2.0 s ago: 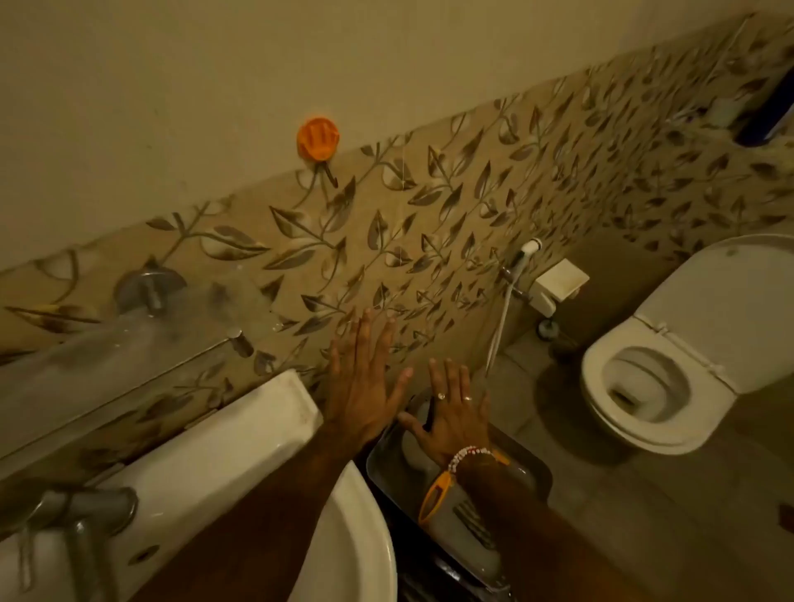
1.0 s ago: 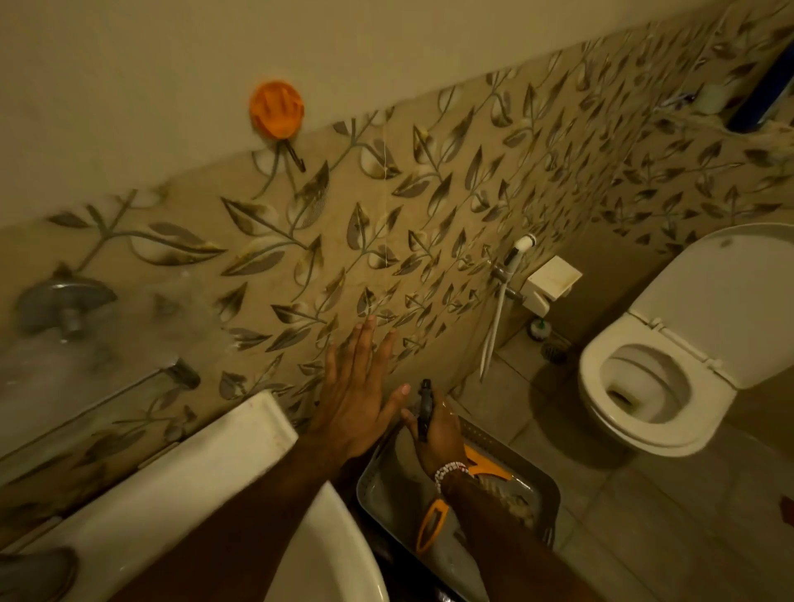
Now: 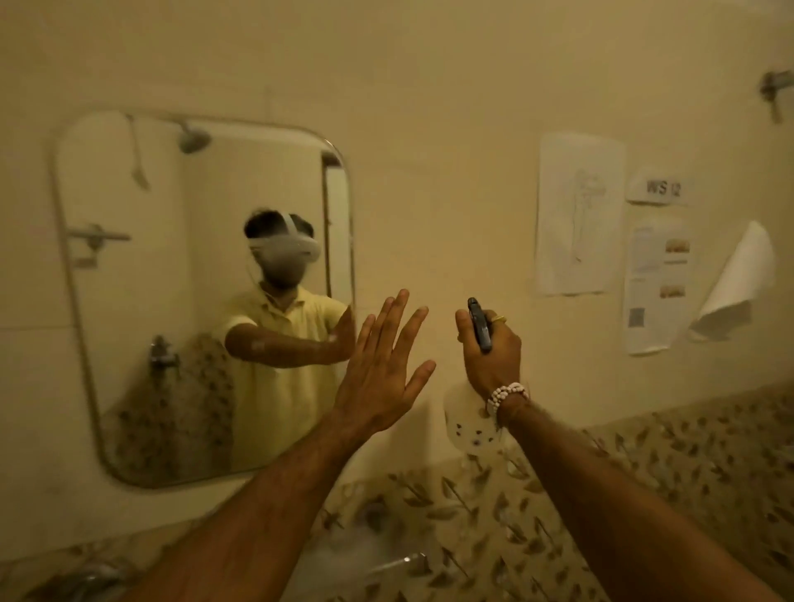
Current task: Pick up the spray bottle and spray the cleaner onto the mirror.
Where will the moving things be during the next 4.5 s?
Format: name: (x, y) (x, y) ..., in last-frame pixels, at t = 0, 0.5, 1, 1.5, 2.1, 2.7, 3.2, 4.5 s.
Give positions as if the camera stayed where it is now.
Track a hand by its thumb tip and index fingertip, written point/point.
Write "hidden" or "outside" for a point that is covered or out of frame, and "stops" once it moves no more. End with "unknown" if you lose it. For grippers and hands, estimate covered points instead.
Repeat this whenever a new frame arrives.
white spray bottle with black trigger: (473, 400) (322, 313) (280, 315) (182, 345) (266, 399) (334, 453) (191, 516) outside
left hand: (430, 360)/(420, 305) (237, 282)/(207, 220) (164, 272)/(121, 201) (64, 277)/(17, 207) (146, 303)/(105, 237) (184, 352)/(144, 290) (76, 378)/(28, 316) (173, 463)/(136, 407)
right hand: (462, 310)/(462, 330) (317, 199)/(323, 225) (270, 182)/(279, 217) (153, 214)/(165, 237) (266, 271)/(271, 287) (318, 332)/(324, 349) (163, 382)/(177, 401) (291, 478)/(295, 498)

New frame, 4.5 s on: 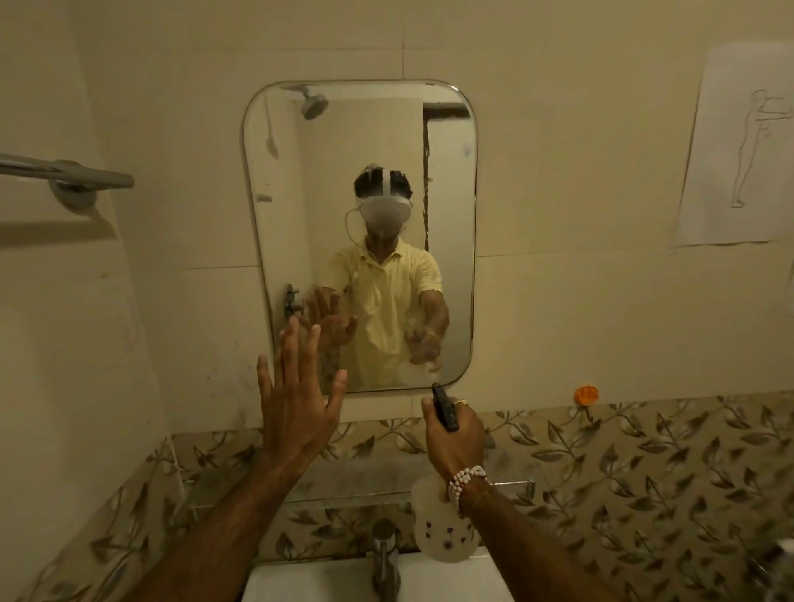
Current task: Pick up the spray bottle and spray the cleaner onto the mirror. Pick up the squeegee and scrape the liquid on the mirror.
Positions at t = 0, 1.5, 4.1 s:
white spray bottle with black trigger: (443, 494) (637, 560) outside
left hand: (338, 373)/(309, 329) (602, 518)/(593, 455) (682, 532)/(662, 481)
right hand: (422, 398)/(426, 414) (654, 477)/(656, 482) outside

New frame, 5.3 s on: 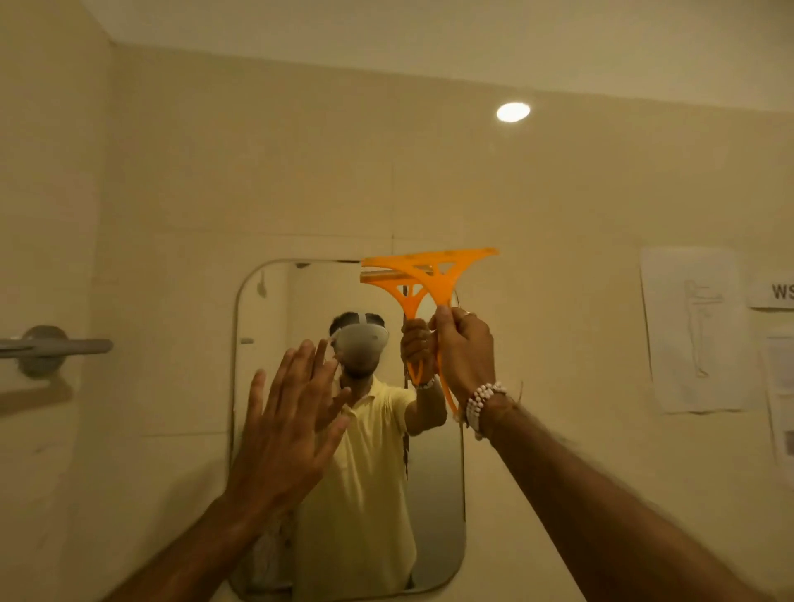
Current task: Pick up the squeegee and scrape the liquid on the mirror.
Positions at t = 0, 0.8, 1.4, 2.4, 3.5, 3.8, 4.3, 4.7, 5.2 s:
orange squeegee: (440, 288) (425, 396) (365, 321) (275, 389) (288, 439) (321, 418) (383, 380) (424, 471) (436, 442)
left hand: (344, 412)/(327, 359) (339, 404)/(324, 354) (295, 385)/(278, 346) (222, 384)/(206, 346) (213, 411)/(201, 370) (224, 426)/(211, 382) (290, 424)/(267, 366) (323, 438)/(302, 379) (317, 472)/(297, 412)
right hand: (446, 309)/(430, 334) (435, 418)/(417, 437) (384, 343)/(365, 358) (293, 417)/(281, 449) (313, 449)/(299, 482) (345, 436)/(334, 463) (411, 388)/(393, 410) (441, 500)/(429, 525) (451, 461)/(435, 479)

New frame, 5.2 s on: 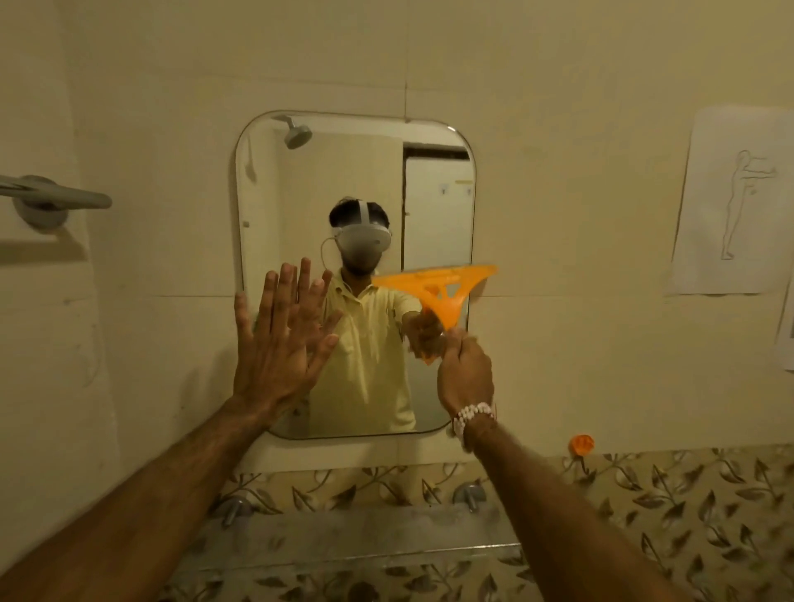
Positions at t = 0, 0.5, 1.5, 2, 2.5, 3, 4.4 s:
orange squeegee: (445, 303) (439, 438) (394, 454) (328, 352) (323, 450) (275, 360) (496, 432)
left hand: (330, 332)/(308, 278) (323, 376)/(302, 326) (294, 388)/(273, 339) (256, 373)/(237, 326) (238, 399)/(225, 346) (204, 391)/(186, 340) (395, 391)/(373, 346)
right hand: (457, 328)/(442, 345) (450, 466)/(439, 492) (403, 484)/(394, 508) (336, 379)/(334, 392) (331, 474)/(334, 491) (289, 384)/(294, 406) (520, 439)/(540, 452)

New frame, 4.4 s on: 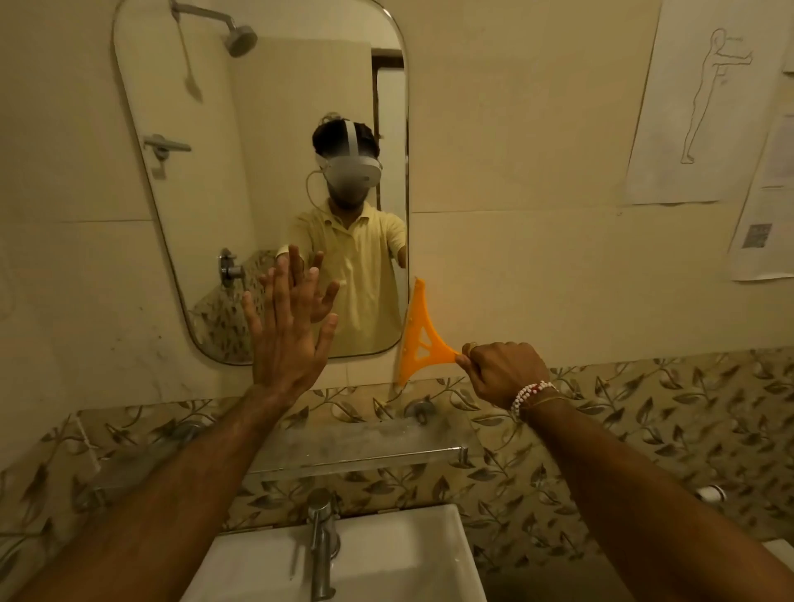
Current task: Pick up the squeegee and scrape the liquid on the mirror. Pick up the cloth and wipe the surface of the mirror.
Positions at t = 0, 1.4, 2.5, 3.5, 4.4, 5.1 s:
orange squeegee: (434, 349) (670, 495) outside outside outside hidden
striped cloth: hidden outside outside outside (650, 562) (498, 267)
left hand: (329, 312)/(306, 268) (608, 461)/(604, 410) outside outside (662, 515)/(654, 468) (490, 260)/(488, 206)
right hand: (459, 355)/(480, 366) (672, 533)/(651, 548) outside outside (669, 554)/(674, 543) (518, 242)/(527, 222)

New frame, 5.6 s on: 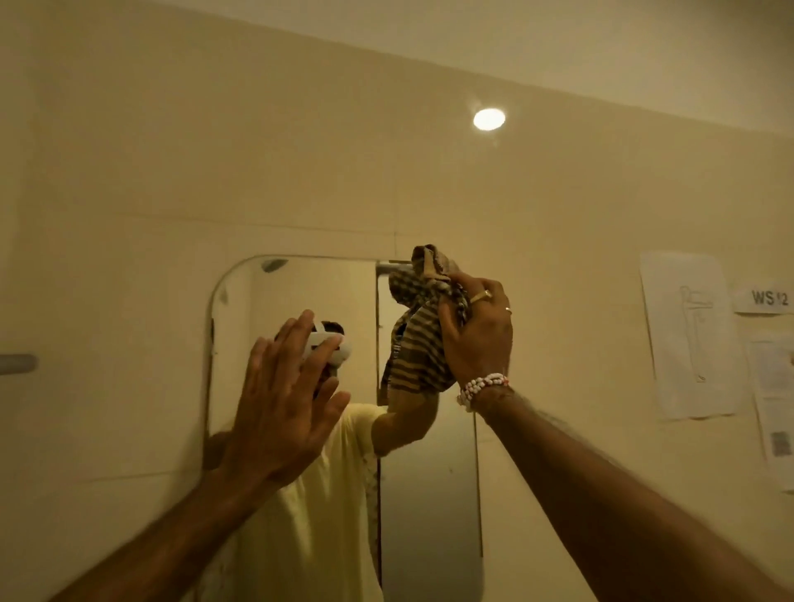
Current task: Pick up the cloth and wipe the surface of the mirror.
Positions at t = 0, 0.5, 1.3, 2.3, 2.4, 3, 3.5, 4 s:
striped cloth: (424, 323) (410, 313) (359, 303) (411, 313) (433, 322) (203, 318) (355, 348) (362, 352)
left hand: (346, 385)/(334, 335) (249, 386)/(237, 336) (232, 394)/(220, 342) (233, 394)/(220, 342) (233, 393)/(218, 341) (232, 400)/(196, 340) (241, 404)/(207, 346) (239, 406)/(210, 345)
right hand: (446, 300)/(453, 274) (394, 309)/(426, 272) (358, 277)/(379, 248) (429, 295)/(440, 265) (449, 299)/(465, 272) (207, 336)/(213, 290) (368, 330)/(374, 295) (372, 335)/(394, 305)

